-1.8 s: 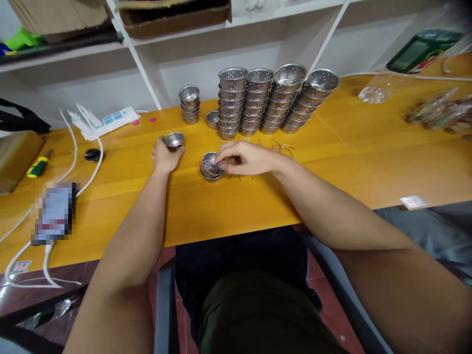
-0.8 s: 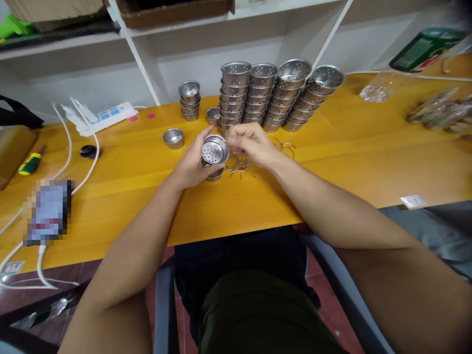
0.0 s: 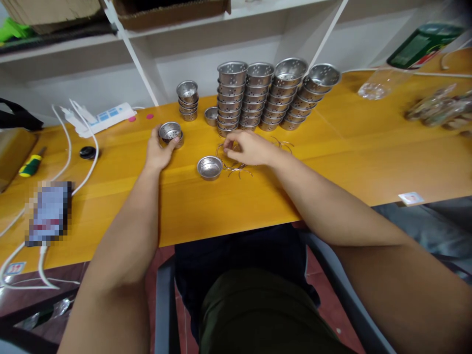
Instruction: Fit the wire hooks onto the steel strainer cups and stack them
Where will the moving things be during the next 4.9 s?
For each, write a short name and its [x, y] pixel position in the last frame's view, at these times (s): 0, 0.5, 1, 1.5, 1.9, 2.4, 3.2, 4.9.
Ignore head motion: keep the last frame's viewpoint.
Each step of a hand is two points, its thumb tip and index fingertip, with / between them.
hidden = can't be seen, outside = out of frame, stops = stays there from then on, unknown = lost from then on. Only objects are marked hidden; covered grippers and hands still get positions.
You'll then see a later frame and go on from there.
steel strainer cup: [209, 168] [209, 168] [209, 168] [203, 169] [203, 146] [204, 149] [212, 146] [163, 129]
left hand: [181, 140]/[165, 125] [182, 137]/[161, 116] [179, 134]/[162, 121] [180, 134]/[163, 122] [187, 139]/[180, 121] [217, 160]/[208, 128] [216, 157]/[213, 131] [172, 129]/[157, 118]
right hand: [225, 152]/[226, 151] [220, 151]/[222, 152] [214, 152]/[216, 154] [212, 179]/[214, 178] [213, 160]/[209, 160] [205, 157]/[208, 157] [204, 139]/[224, 154] [213, 152]/[214, 152]

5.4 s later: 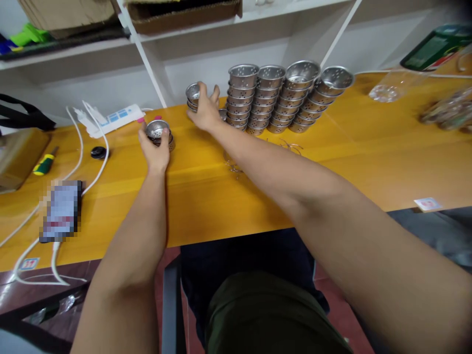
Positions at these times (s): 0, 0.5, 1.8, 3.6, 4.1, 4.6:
steel strainer cup: [194, 93] [192, 86] [225, 147] [154, 122] [161, 123] [161, 123]
steel strainer cup: [193, 103] [192, 98] [211, 155] [139, 135] [135, 137] [179, 141]
right hand: [186, 112]/[193, 86] [190, 107]/[188, 98] [226, 158]/[226, 152] [226, 159]/[230, 161] [226, 159]/[230, 161] [225, 154]/[217, 149]

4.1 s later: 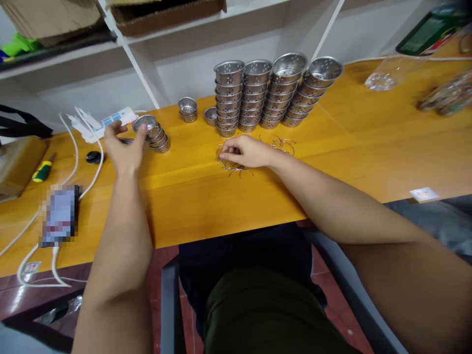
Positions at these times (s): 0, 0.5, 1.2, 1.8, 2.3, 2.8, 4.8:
steel strainer cup: [162, 146] [162, 146] [162, 146] [162, 146] [162, 146] [162, 146] [169, 152]
steel strainer cup: [147, 126] [147, 126] [147, 126] [147, 126] [147, 126] hidden [158, 136]
steel strainer cup: [127, 141] [167, 144] [202, 173] [206, 173] [124, 120] [140, 121] [153, 127]
left hand: [144, 130]/[126, 122] [193, 166]/[166, 119] [205, 191]/[220, 158] [213, 198]/[219, 157] [146, 124]/[104, 105] [158, 127]/[162, 125] [179, 143]/[164, 131]
right hand: [218, 158]/[223, 159] [215, 153]/[207, 149] [218, 188]/[216, 189] [216, 141]/[222, 154] [216, 158]/[219, 156] [213, 159]/[217, 160] [162, 125]/[160, 108]

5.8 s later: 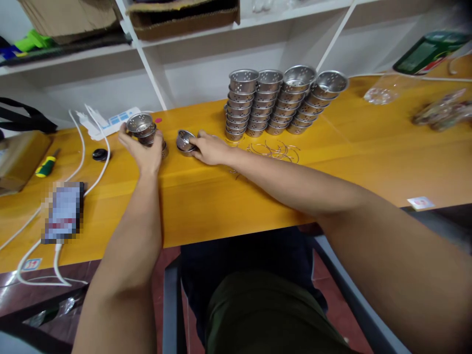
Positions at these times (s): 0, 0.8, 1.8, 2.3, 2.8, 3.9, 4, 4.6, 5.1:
steel strainer cup: [145, 126] [155, 127] stops
steel strainer cup: [185, 141] [202, 150] [210, 155] [210, 152] hidden [134, 118] stops
steel strainer cup: [186, 149] [199, 160] [208, 164] [214, 168] stops
right hand: [192, 153]/[188, 147] [217, 160]/[204, 154] [216, 163]/[221, 158] [216, 160]/[223, 156] [234, 145]/[244, 142] [241, 153]/[244, 149] [240, 152]/[243, 148] [236, 147]/[238, 142] [229, 165]/[228, 164]

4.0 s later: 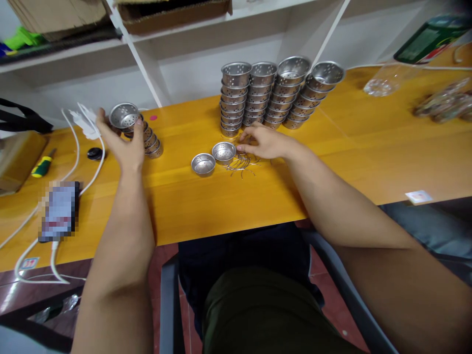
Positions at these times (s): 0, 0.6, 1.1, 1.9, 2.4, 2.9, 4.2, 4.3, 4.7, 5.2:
steel strainer cup: [203, 164] [203, 164] [203, 164] [203, 164] [203, 164] [203, 164] [213, 161] [213, 161] [214, 155] [192, 133]
steel strainer cup: [223, 152] [223, 152] [220, 153] [213, 148] [212, 142] [190, 141] stops
left hand: [136, 131]/[102, 110] [136, 125]/[109, 111] [129, 120]/[106, 110] [225, 168]/[216, 129] [222, 161]/[208, 123] [196, 151]/[183, 134] [225, 176]/[222, 158] [224, 176]/[222, 159] [221, 165]/[218, 159] [209, 142]/[189, 121]
right hand: [236, 149]/[239, 145] [231, 143]/[233, 139] [224, 161]/[223, 161] [213, 161]/[222, 156] [233, 122]/[240, 135] [235, 153]/[238, 152] [226, 175]/[228, 175] [222, 174]/[230, 171] [218, 168]/[229, 160] [226, 162]/[239, 157]

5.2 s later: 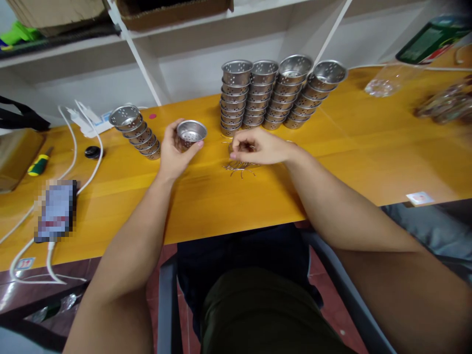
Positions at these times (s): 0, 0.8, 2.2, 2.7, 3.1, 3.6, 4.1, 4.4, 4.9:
steel strainer cup: [191, 132] [186, 134] [188, 134] [198, 141] stops
steel strainer cup: [184, 144] [186, 142] [185, 142] [193, 149] stops
tall stack of steel strainer cups: [235, 97] [235, 97] [233, 102] [203, 98] [188, 94] stops
tall stack of steel strainer cups: [260, 94] [260, 94] [260, 94] [260, 94] [260, 94] [260, 94] [281, 101] [299, 104] [301, 102]
left hand: [208, 141]/[188, 120] [195, 142]/[180, 133] [196, 143]/[180, 130] [204, 153]/[192, 138] stops
right hand: [225, 162]/[239, 156] [227, 133]/[237, 134] [238, 112]/[227, 75] [205, 104]/[194, 70] [174, 43]/[188, 28] [221, 106]/[230, 98] [240, 109]/[248, 97] [241, 112]/[252, 100] [234, 106]/[244, 106]

